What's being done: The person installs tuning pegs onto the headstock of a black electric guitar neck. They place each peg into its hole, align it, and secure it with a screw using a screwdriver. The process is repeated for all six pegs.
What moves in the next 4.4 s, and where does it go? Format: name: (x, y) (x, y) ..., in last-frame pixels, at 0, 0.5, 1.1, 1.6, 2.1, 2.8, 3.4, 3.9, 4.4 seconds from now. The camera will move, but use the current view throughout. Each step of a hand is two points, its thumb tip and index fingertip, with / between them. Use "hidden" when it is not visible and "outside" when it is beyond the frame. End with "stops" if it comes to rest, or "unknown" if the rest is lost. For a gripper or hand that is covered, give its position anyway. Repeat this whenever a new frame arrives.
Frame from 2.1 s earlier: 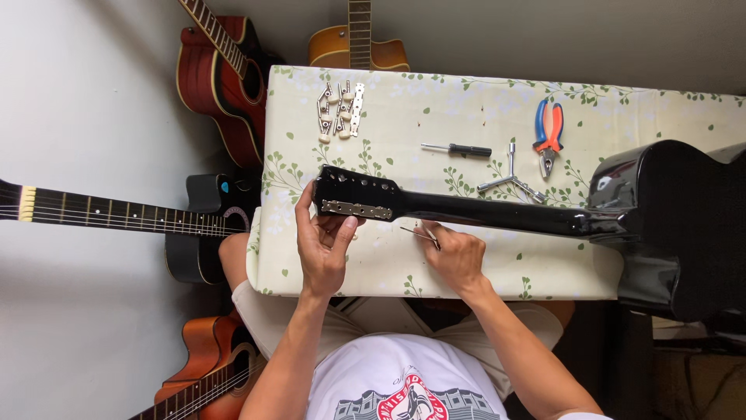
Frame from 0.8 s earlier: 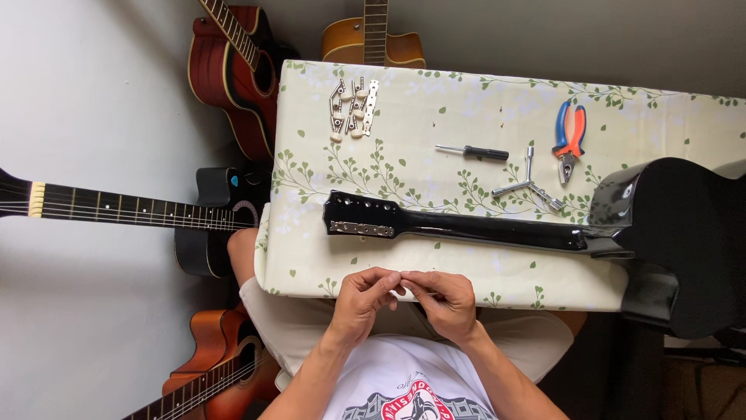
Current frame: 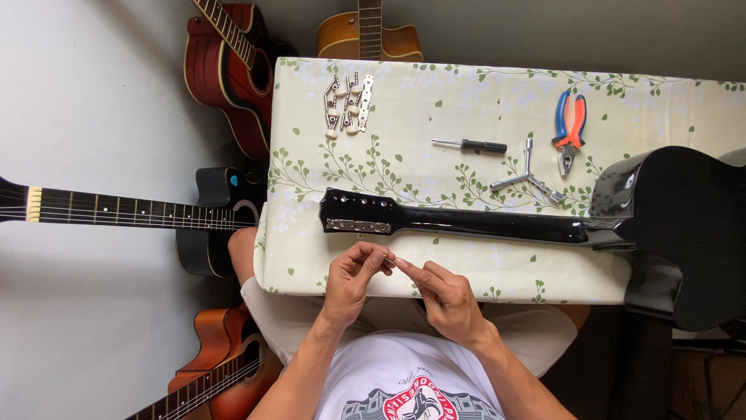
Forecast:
black guitar: (624, 233) (624, 233) (624, 233) (624, 233) (624, 233) (605, 229) (593, 235) (598, 238) (602, 240)
tiny screw: (392, 259) (389, 254) (381, 253) (374, 250) (356, 224) (342, 225) hidden hidden hidden
left hand: (380, 251)/(387, 254) (380, 249)/(384, 255) (377, 253)/(382, 258) (371, 252)/(377, 257) (338, 232)/(305, 208) (337, 230)/(312, 207) (341, 231)/(321, 209) (345, 230)/(339, 231) (345, 227)/(336, 229)
right hand: (419, 277)/(396, 260) (422, 273)/(396, 257) (415, 282)/(387, 252) (407, 274)/(379, 251) (395, 238)/(364, 230) (381, 234)/(358, 232) (374, 228)/(370, 230) (371, 224)/(368, 226) (374, 226)/(359, 222)

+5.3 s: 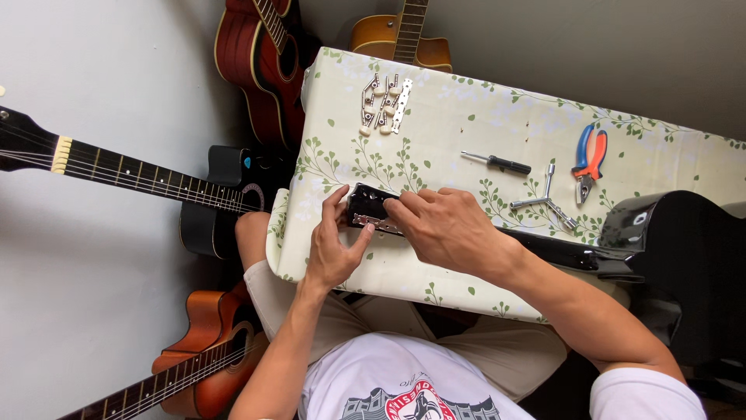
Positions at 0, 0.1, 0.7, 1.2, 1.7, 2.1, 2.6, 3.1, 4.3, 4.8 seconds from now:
black guitar: (631, 262) (630, 262) (623, 259) (627, 257) (627, 258) (629, 256) (623, 254) (621, 251) (607, 249) (605, 242)
small red-handled screwdriver: (394, 222) (395, 222) (395, 223) (400, 227) (398, 225) (402, 224) (397, 224) (402, 213) (380, 218) (376, 219)
left hand: (372, 231)/(348, 188) (372, 229)/(351, 187) (372, 229)/(353, 184) (372, 229)/(354, 184) (373, 231)/(354, 185) (372, 231)/(355, 186) (373, 231)/(354, 186) (369, 232)/(354, 186) (351, 224)/(350, 187) (352, 224)/(351, 187)
right hand: (395, 216)/(401, 215) (402, 228)/(402, 218) (403, 217)/(419, 215) (409, 232)/(421, 230) (403, 227)/(417, 224) (401, 223)/(420, 221) (405, 224)/(413, 228) (409, 215)/(408, 214) (389, 223)/(397, 220) (389, 226)/(397, 222)

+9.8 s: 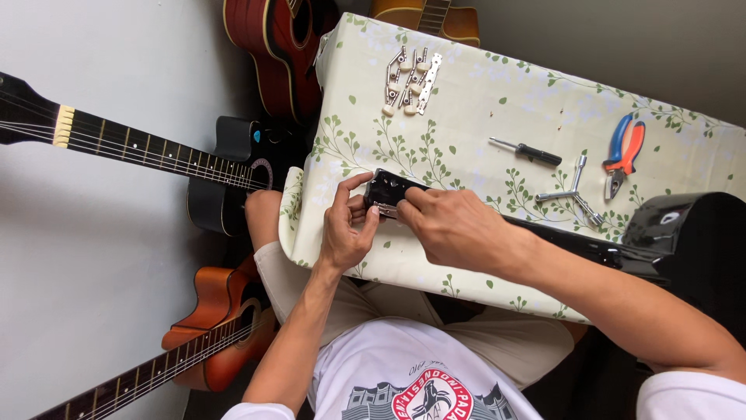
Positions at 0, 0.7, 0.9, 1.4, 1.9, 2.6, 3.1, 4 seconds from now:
black guitar: (653, 258) (670, 267) (673, 264) (674, 263) (669, 262) (669, 260) (666, 260) (665, 265)
small red-handled screwdriver: hidden (456, 222) (455, 221) (457, 220) (453, 219) (444, 223) (438, 219) (436, 214)
right hand: (424, 219)/(416, 219) (466, 224)/(470, 231) (465, 224)/(469, 231) (465, 221)/(468, 230) (463, 222)/(463, 229) (452, 224)/(460, 225) (447, 222)/(450, 224) (439, 216)/(446, 220)

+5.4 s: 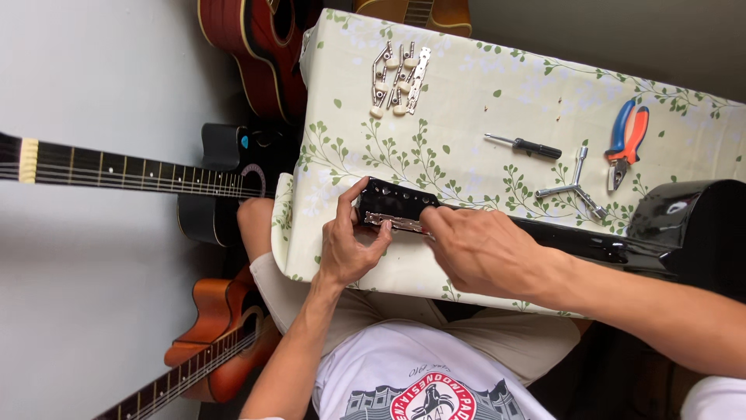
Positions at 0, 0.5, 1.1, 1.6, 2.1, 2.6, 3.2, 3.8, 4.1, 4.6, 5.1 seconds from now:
small red-handled screwdriver: (425, 233) (420, 227) (410, 234) (411, 227) (459, 244) (526, 278) (535, 284) (538, 280) (534, 273) (533, 301) (479, 213)
perforated metal tuner plate: (417, 81) (417, 81) (417, 81) (417, 81) (417, 81) (417, 81) (417, 81) (425, 91) (438, 75) (441, 80) (437, 182)
left hand: (379, 227)/(361, 182) (380, 228)/(363, 181) (380, 229)/(362, 183) (380, 229)/(364, 183) (385, 226)/(369, 184) (386, 169)/(384, 168) (412, 101)/(402, 102) (413, 103)/(408, 103) (422, 87)/(415, 87) (401, 96)/(410, 93) (395, 186)/(397, 181)
right hand: (441, 242)/(438, 236) (430, 235)/(434, 234) (433, 252)/(429, 250) (437, 240)/(429, 239) (467, 252)/(464, 249) (516, 275)/(513, 279) (524, 283)/(521, 287) (527, 278)/(522, 285) (520, 272)/(517, 279) (522, 284)/(501, 279) (472, 215)/(474, 201)

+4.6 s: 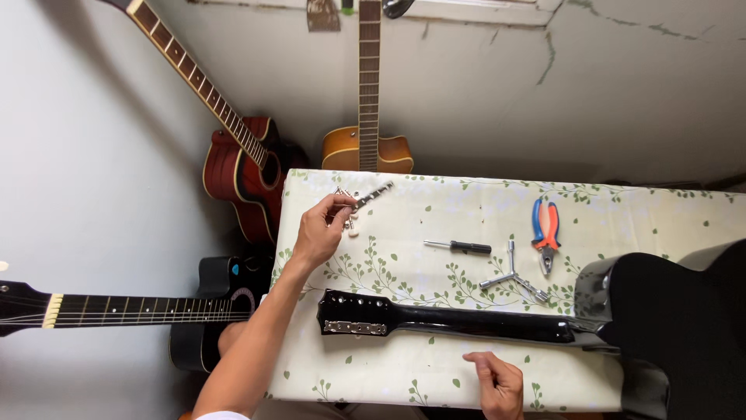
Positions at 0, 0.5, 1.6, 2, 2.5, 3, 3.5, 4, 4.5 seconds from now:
small red-handled screwdriver: (494, 378) (422, 294) (433, 205) (425, 323) (446, 368) (440, 373) (434, 377) (429, 382) (452, 373)
perforated metal tuner plate: (372, 196) (370, 272) (425, 291) stops
tiny screw: (424, 209) (424, 209) hidden hidden (417, 346) (402, 334) (402, 337) stops
left hand: (348, 208)/(356, 205) (346, 277)/(349, 273) (324, 304)/(327, 296) (381, 335)/(383, 318) (413, 348)/(416, 354) (393, 336)/(402, 340) (396, 338)/(402, 339) (402, 344)/(403, 348) (411, 346)/(417, 344)
right hand: (481, 361)/(464, 358) (417, 297)/(416, 284) (435, 205)/(440, 212) (403, 318)/(407, 316) (419, 370)/(426, 351) (441, 363)/(419, 338) (442, 366)/(416, 341) (432, 371)/(411, 343) (432, 363)/(418, 342)

